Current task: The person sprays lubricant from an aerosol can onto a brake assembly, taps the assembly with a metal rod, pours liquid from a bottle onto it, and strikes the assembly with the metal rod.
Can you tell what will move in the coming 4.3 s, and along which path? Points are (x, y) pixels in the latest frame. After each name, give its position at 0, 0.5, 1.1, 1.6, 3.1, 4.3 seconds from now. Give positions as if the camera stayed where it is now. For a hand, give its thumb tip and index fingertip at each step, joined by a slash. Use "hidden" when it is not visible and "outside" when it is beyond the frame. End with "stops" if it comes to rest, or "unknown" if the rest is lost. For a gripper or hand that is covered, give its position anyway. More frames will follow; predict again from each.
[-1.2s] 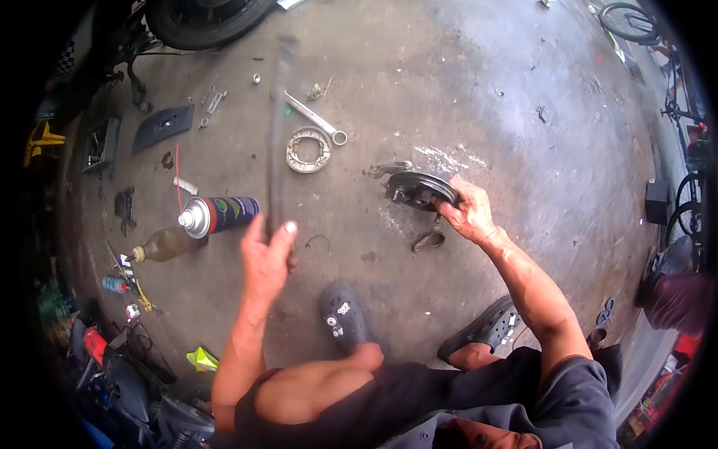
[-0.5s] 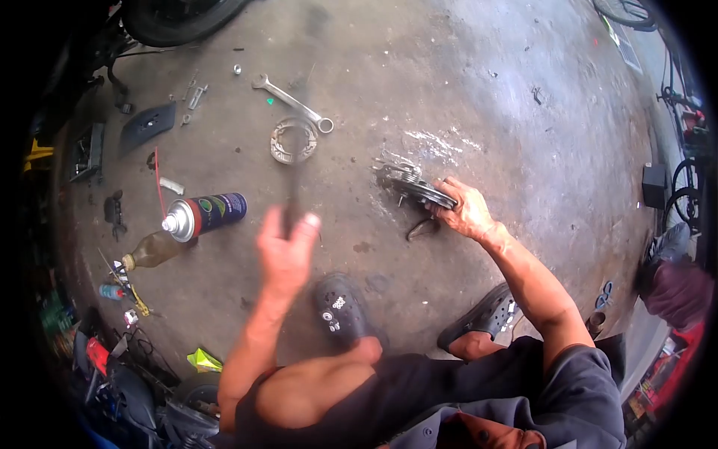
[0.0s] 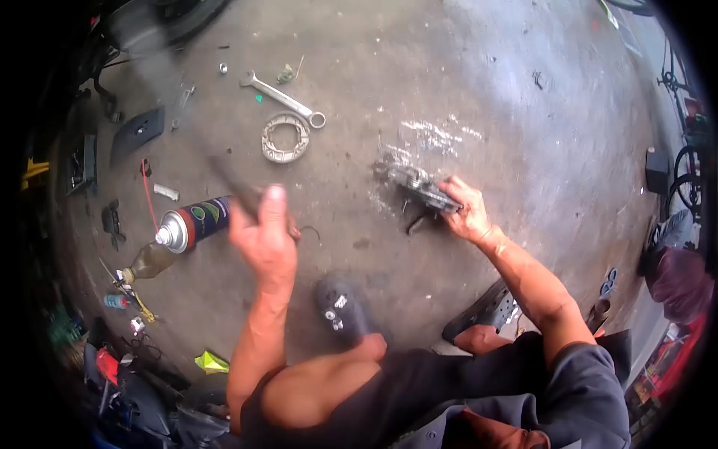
long metal rod: (193, 123) (216, 121) (246, 119) hidden (224, 117) (104, 214)
black drum brake assembly: (424, 191) (433, 203) (442, 210) (446, 208) (369, 178) (451, 123)
left hand: (302, 203)/(297, 200) (343, 221)/(333, 217) (344, 203)/(334, 199) (368, 245)/(363, 236) (322, 179)/(309, 155) (238, 278)/(226, 250)
right hand: (440, 208)/(436, 189) (445, 215)/(442, 195) (452, 220)/(453, 204) (455, 224)/(455, 205) (404, 196)/(410, 157) (455, 117)/(469, 120)

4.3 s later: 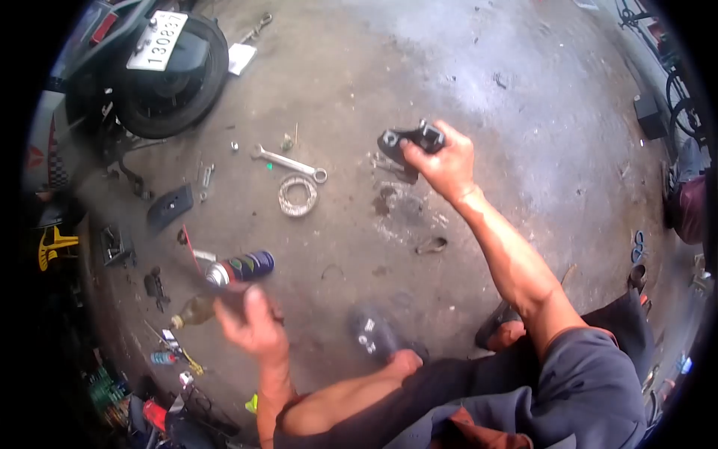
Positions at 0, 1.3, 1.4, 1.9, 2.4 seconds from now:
long metal rod: (163, 247) (310, 192) (323, 188) (142, 324) hidden
black drum brake assembly: (408, 146) (420, 133) (422, 139) (424, 127) (413, 147)
left hand: (266, 288)/(257, 272) (332, 279)/(321, 272) (327, 277)/(311, 269) (301, 264)/(297, 270) (341, 253)/(332, 249)
right hand: (408, 140)/(424, 139) (416, 126)/(433, 126) (418, 130)/(437, 129) (424, 123)/(442, 126) (409, 145)/(439, 146)

